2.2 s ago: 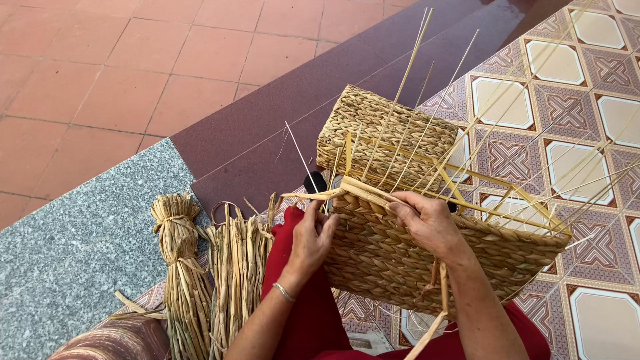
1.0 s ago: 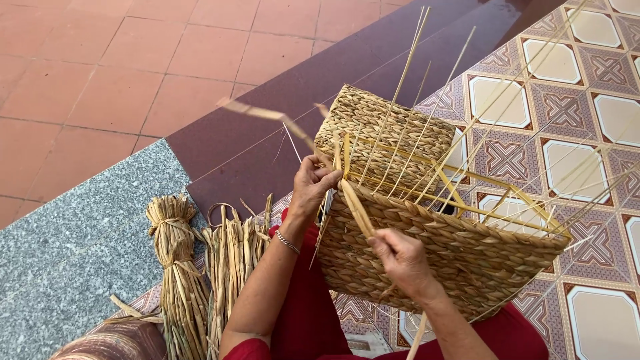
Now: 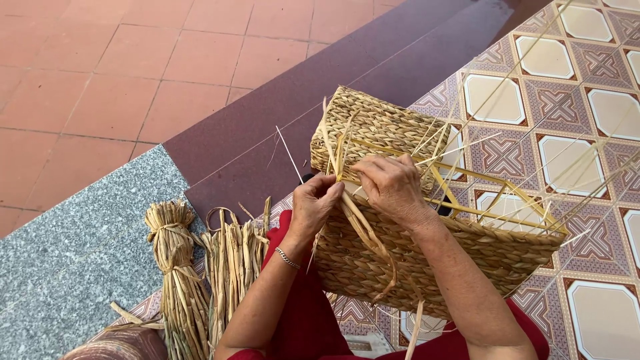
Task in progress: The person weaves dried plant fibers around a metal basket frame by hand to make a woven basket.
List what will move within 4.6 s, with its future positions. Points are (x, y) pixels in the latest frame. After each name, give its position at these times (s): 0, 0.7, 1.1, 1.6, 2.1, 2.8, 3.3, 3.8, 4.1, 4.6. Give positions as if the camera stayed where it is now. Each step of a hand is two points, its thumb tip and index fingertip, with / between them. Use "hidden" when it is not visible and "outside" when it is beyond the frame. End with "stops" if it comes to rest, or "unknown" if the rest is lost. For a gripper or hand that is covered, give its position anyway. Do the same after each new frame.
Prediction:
bunch of dried fiber weaving strands: (362, 222) (358, 245) (362, 243) (347, 243) (372, 231) (379, 187) (384, 194) (395, 195) (393, 193) (377, 213)
left hand: (340, 184)/(340, 178) (335, 177)/(342, 178) (329, 198)/(329, 177) (342, 198)/(336, 175) (345, 192)/(350, 175) (352, 188)/(356, 174) (369, 210)/(353, 198) (357, 201)/(377, 188) (352, 185)/(347, 180) (350, 184)/(345, 177)
right hand: (362, 172)/(356, 169) (353, 193)/(344, 186) (338, 191)/(341, 189) (371, 198)/(361, 192) (395, 252)/(396, 244) (393, 184)/(386, 171) (411, 196)/(432, 212) (420, 191)/(416, 208) (419, 213)/(419, 187) (378, 211)/(386, 217)

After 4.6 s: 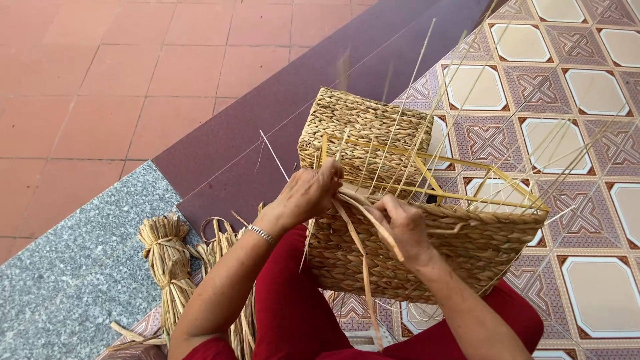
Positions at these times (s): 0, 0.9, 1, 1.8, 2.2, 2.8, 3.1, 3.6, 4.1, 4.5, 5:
bunch of dried fiber weaving strands: (368, 208) (368, 200) (368, 199) (377, 199) (370, 208) (389, 195) (390, 184) (382, 198) (388, 197) (386, 199) (388, 193)
left hand: (338, 181)/(333, 174) (348, 189)/(361, 172) (350, 188)/(364, 171) (353, 195)/(356, 186) (352, 182)/(349, 172) (365, 182)/(371, 175) (368, 204)/(366, 198) (355, 197)/(360, 190) (362, 168)/(373, 139) (370, 179)/(383, 173) (382, 207)/(372, 191)
right hand: (369, 206)/(377, 211) (377, 214)/(377, 198) (381, 204)/(378, 195) (385, 204)/(389, 187) (376, 202)/(387, 205) (418, 206)/(418, 202) (408, 170)/(418, 176) (386, 203)/(393, 200) (381, 219)/(405, 209) (390, 216)/(392, 200) (402, 181)/(397, 163)

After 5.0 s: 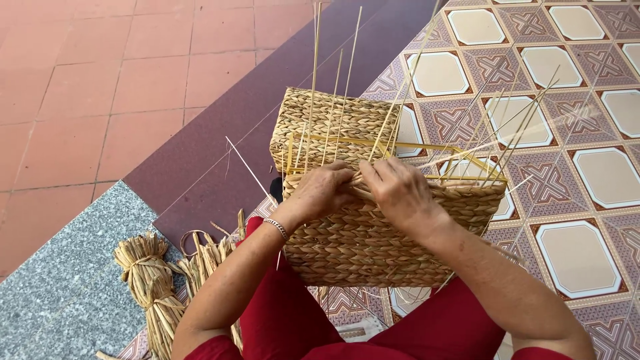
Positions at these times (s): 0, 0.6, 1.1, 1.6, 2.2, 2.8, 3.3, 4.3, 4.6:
bunch of dried fiber weaving strands: (360, 188) (367, 199) (369, 207) (376, 196) (380, 185) (369, 195) (378, 189) (372, 189) (368, 196)
left hand: (357, 202)/(345, 187) (337, 193)/(342, 184) (342, 172)/(344, 154) (351, 178)/(361, 170) (348, 185)/(354, 171) (345, 171)/(348, 153) (364, 181)/(372, 168) (353, 183)/(356, 170) (347, 193)/(345, 188)
right hand: (372, 174)/(364, 158) (363, 190)/(377, 188) (369, 199)/(373, 202) (399, 200)/(398, 194) (399, 175)/(402, 177) (377, 206)/(386, 196) (391, 194)/(391, 187) (388, 188)/(383, 189) (375, 177)/(387, 176)

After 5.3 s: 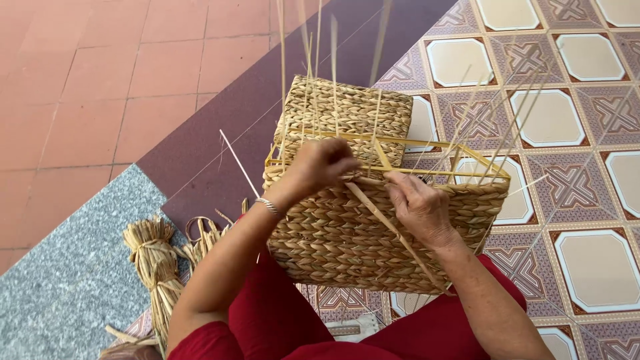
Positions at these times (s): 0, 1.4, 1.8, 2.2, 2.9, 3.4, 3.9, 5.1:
long dried fiber strand: hidden (286, 199) (400, 238) (420, 229) (462, 210) (454, 218) (392, 196) (448, 200)
left hand: (355, 165)/(349, 165) (258, 271)/(257, 258) (345, 277)/(344, 260) (349, 179)/(349, 161) (347, 195)/(349, 195) (358, 164)/(359, 144) (368, 192)/(370, 181) (365, 178)/(372, 166)
right hand: (389, 187)/(388, 175) (385, 199)/(397, 182) (464, 181)/(449, 172) (588, 176)/(585, 170) (364, 181)/(380, 185) (370, 213)/(385, 198) (399, 163)/(407, 162) (394, 211)/(398, 196)

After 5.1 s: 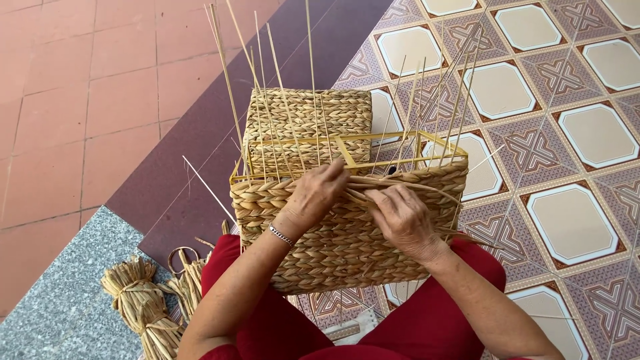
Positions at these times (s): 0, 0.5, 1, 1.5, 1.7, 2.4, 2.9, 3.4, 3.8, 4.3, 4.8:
partly woven basket on yellow metal frame: (348, 222) (343, 222) (347, 221) (350, 223) (350, 221) (357, 223) (363, 217) (359, 220) stops
long dried fiber strand: (420, 188) (443, 128) (443, 98) (347, 76) (304, 79) (303, 61) (311, 163) (317, 175) (275, 123) (241, 126) (261, 127)
left hand: (338, 180)/(342, 167) (339, 174)/(336, 168) (333, 193)/(340, 173) (339, 168)/(344, 156) (348, 143)/(352, 136) (334, 144)/(324, 128) (336, 184)/(345, 189) (334, 185)/(341, 193) (345, 181)/(335, 179) (335, 176)/(316, 172) (335, 164)/(329, 164)
right hand: (370, 208)/(371, 193) (370, 177)/(373, 172) (351, 173)/(352, 161) (351, 181)/(349, 170) (340, 198)/(350, 176) (334, 210)/(353, 188) (336, 212)/(356, 187) (368, 166)/(374, 174) (361, 178)/(354, 179) (362, 173)/(359, 179) (364, 174)/(369, 178)

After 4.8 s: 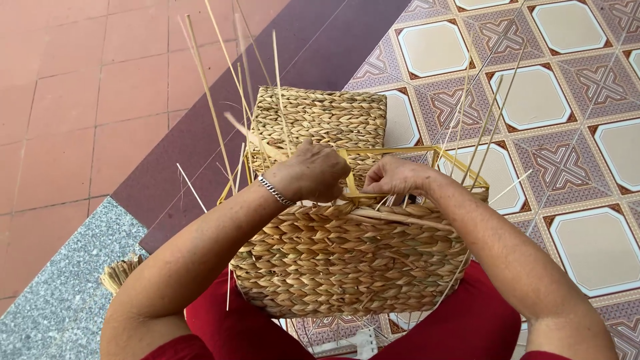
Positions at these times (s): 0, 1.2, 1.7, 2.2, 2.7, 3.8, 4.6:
partly woven basket on yellow metal frame: (352, 243) (348, 240) (346, 243) (342, 243) (346, 244) (339, 241) (336, 239)
long dried fiber strand: (255, 140) (402, 189) (507, 148) (435, 145) (431, 170) (419, 160) (457, 226)
left hand: (332, 185)/(326, 185) (345, 207)/(324, 205) (347, 193)/(345, 196) (357, 199)/(349, 199) (363, 203)/(374, 193) (350, 205)/(350, 190) (348, 210)/(357, 193)
right hand: (365, 192)/(370, 195) (373, 190)/(368, 187) (452, 128)/(462, 94) (389, 197)/(380, 190) (397, 216)/(396, 210) (356, 199)/(363, 194) (480, 235)/(488, 234)

